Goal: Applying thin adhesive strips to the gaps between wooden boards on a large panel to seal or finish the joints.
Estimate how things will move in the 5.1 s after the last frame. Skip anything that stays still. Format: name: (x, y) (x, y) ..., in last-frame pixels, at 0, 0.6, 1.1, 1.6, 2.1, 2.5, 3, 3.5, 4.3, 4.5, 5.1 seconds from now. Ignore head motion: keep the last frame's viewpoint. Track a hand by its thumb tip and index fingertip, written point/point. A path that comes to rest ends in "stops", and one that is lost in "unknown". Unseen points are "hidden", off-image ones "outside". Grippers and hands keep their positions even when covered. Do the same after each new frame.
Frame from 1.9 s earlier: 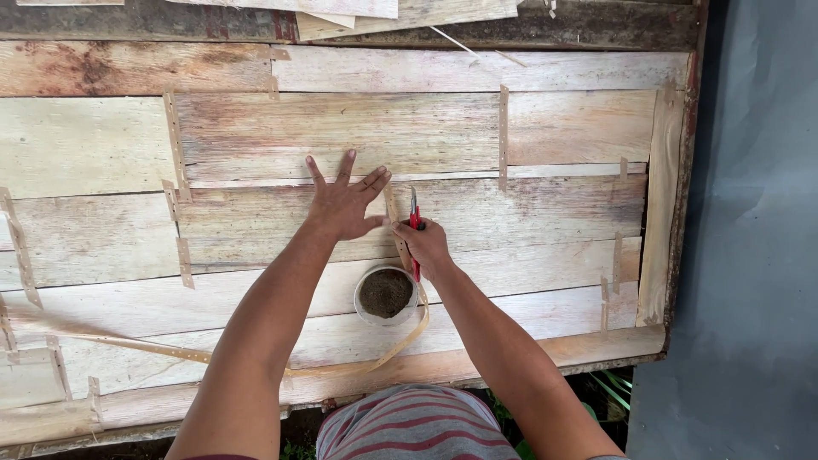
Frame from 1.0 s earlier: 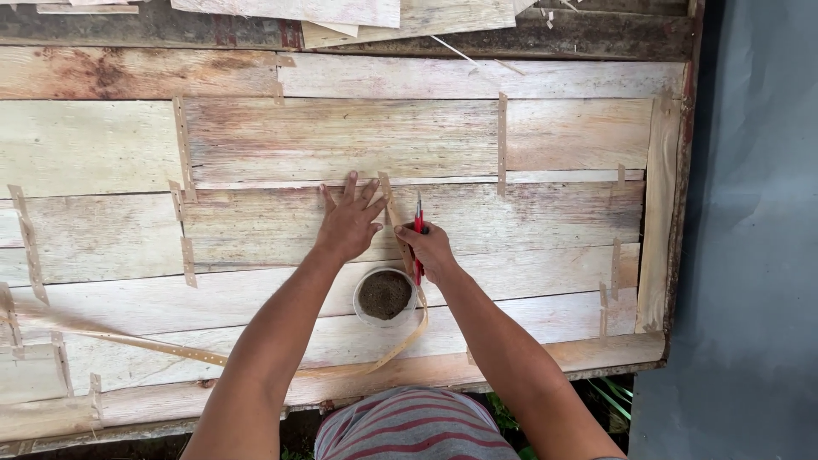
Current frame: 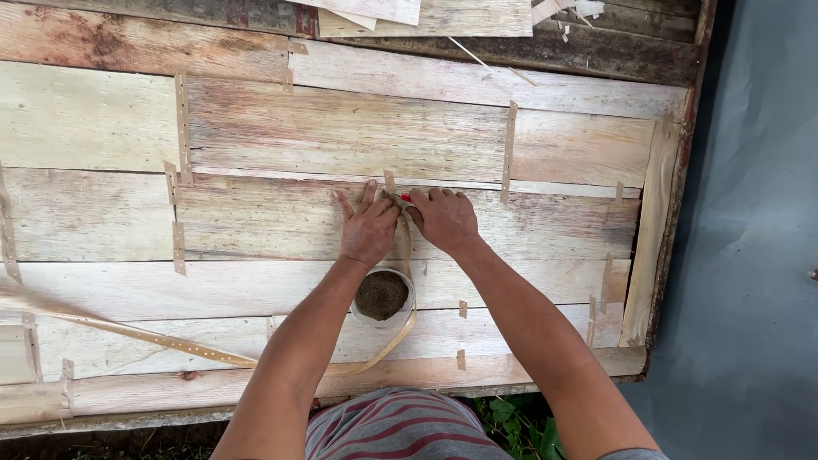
red utility knife: (406, 199) (441, 196) (407, 172) (408, 163) (422, 189) (430, 289) (432, 341) (439, 360) (474, 358) (500, 357) (613, 354)
clear plastic cup with dark sponge: (381, 296) (381, 296) (381, 296) (381, 296) (381, 296) (389, 302) (389, 303) (384, 299) (441, 215) stops
long tan perforated tape strip: (408, 325) (409, 325) (415, 316) (416, 319) (403, 327) (399, 342) (420, 363) (418, 344) (451, 349) (478, 347) (581, 344)
left hand: (394, 215)/(398, 213) (391, 215)/(398, 212) (390, 224)/(393, 225) (391, 227)/(394, 227) (392, 221)/(400, 218) (382, 258)/(392, 248) (374, 288)/(378, 281) (360, 320)/(354, 289) (416, 321)/(409, 315) (442, 317)/(435, 313) (578, 329)/(570, 330)
right hand: (411, 210)/(417, 201) (427, 211)/(445, 209) (388, 190)/(412, 182) (383, 180)/(409, 175) (397, 195)/(415, 193) (403, 291)/(409, 277) (405, 344)/(413, 332) (414, 355)/(420, 339) (449, 350)/(463, 327) (476, 350)/(488, 327) (593, 343)/(594, 335)

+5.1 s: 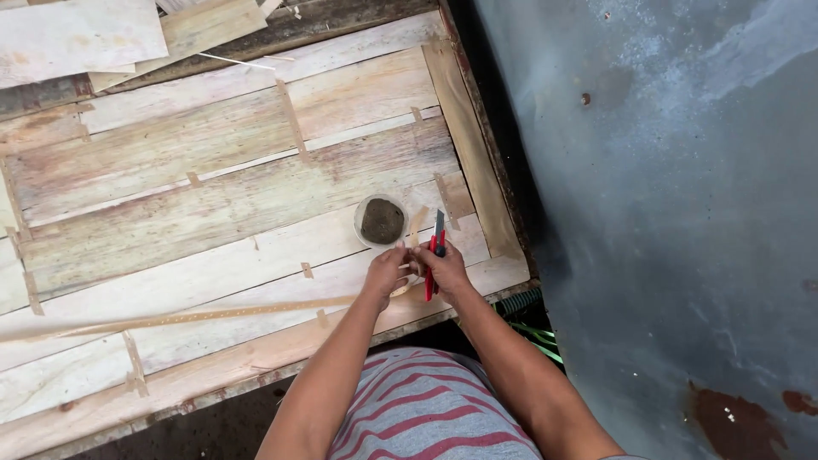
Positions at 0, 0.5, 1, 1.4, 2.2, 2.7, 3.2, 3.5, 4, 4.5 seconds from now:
red utility knife: (436, 253) (426, 257) (420, 264) (417, 269) (412, 257) (370, 282) (361, 258) (379, 270) stops
long tan perforated tape strip: (414, 258) (401, 250) (395, 251) (389, 252) (392, 216) (357, 282) (320, 234) (307, 231) (335, 225) (390, 229)
left hand: (402, 244)/(411, 252) (375, 220)/(373, 215) (352, 189)/(352, 183) (330, 156)/(329, 149) (290, 141)/(288, 141) (254, 154)/(241, 149) (259, 166)/(250, 158) (294, 168)/(286, 155) (276, 137)/(260, 118) (329, 163)/(327, 140)
right hand: (412, 249)/(420, 245) (404, 259)/(412, 253) (397, 262)/(407, 257) (396, 269)/(404, 265) (394, 257)/(407, 257) (353, 293)/(359, 282) (362, 270)/(366, 250) (337, 240)/(340, 222) (350, 260)/(351, 267) (397, 237)/(391, 250)

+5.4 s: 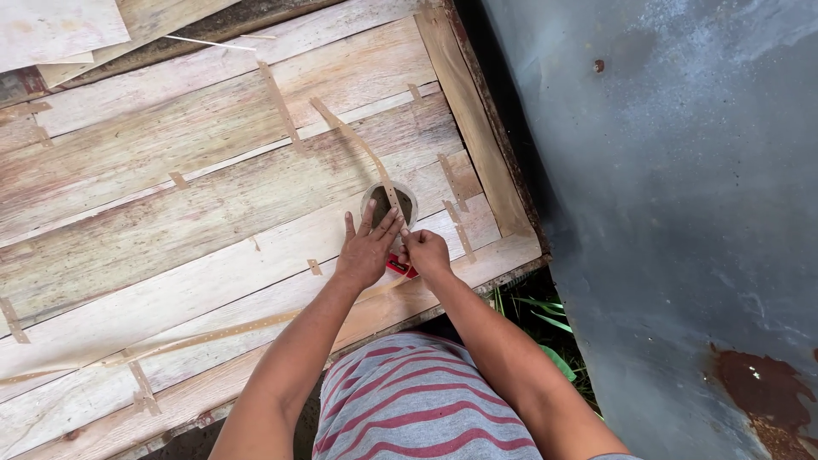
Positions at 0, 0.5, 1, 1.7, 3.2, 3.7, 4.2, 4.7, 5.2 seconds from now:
clear plastic cup with dark sponge: (389, 207) (389, 207) (389, 207) (382, 214) (276, 198) stops
long tan perforated tape strip: (401, 224) (400, 223) (399, 222) (397, 236) (433, 270) (441, 262) (456, 264) (473, 258) (503, 240)
left hand: (388, 249)/(401, 219) (390, 253)/(404, 219) (393, 254)/(403, 222) (388, 247)/(391, 224) (302, 231)/(304, 213) (413, 243)/(424, 274) (380, 191)/(379, 187) (437, 177)/(432, 174) (471, 145)/(467, 142)
right hand: (403, 231)/(403, 242) (409, 241)/(406, 252) (402, 232)/(403, 244) (410, 252)/(413, 263) (465, 286)/(471, 293) (459, 267)/(462, 275) (489, 291)/(494, 298) (492, 290)/(493, 297) (516, 255)/(519, 248)

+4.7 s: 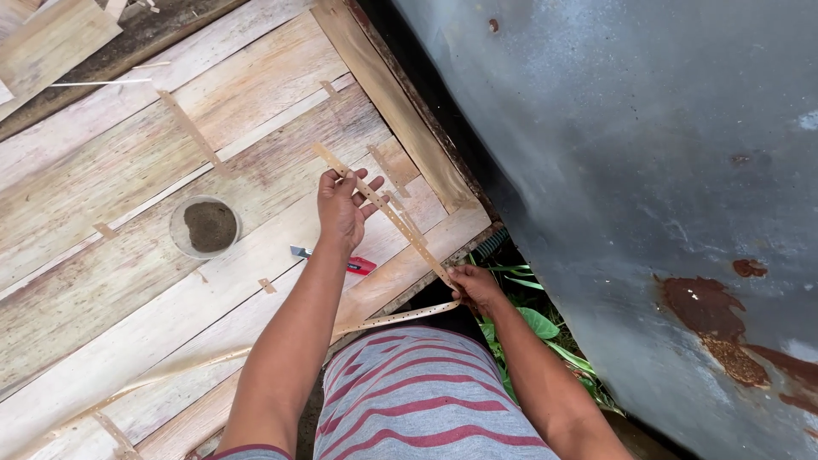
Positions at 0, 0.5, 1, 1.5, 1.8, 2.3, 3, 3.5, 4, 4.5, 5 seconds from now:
long tan perforated tape strip: (414, 243) (431, 220) (426, 203) (430, 201) (437, 202) (441, 193) (434, 183) (434, 183) (433, 180) stops
left hand: (352, 173)/(347, 170) (376, 133)/(371, 131) (377, 119)/(372, 116) (379, 122)/(374, 121) (390, 126)/(386, 124) (392, 112)/(387, 111) (386, 112)/(381, 110) (382, 109)/(376, 107) (382, 106)/(381, 108) (378, 101)/(376, 98) (376, 99)/(375, 96)
right hand: (445, 268)/(449, 275) (461, 229)/(464, 221) (432, 224)/(432, 215) (443, 228)/(442, 222) (453, 230)/(460, 213) (455, 220)/(457, 219) (451, 210)/(464, 213) stops

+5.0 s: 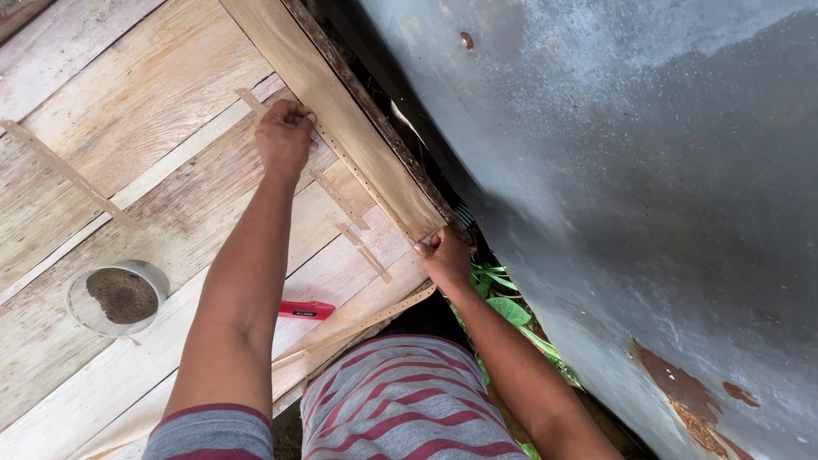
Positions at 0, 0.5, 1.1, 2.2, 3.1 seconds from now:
left hand: (311, 120)/(309, 115) (310, 120)/(304, 116) (309, 114)/(294, 111) (381, 95)/(321, 48) (411, 122)/(366, 73)

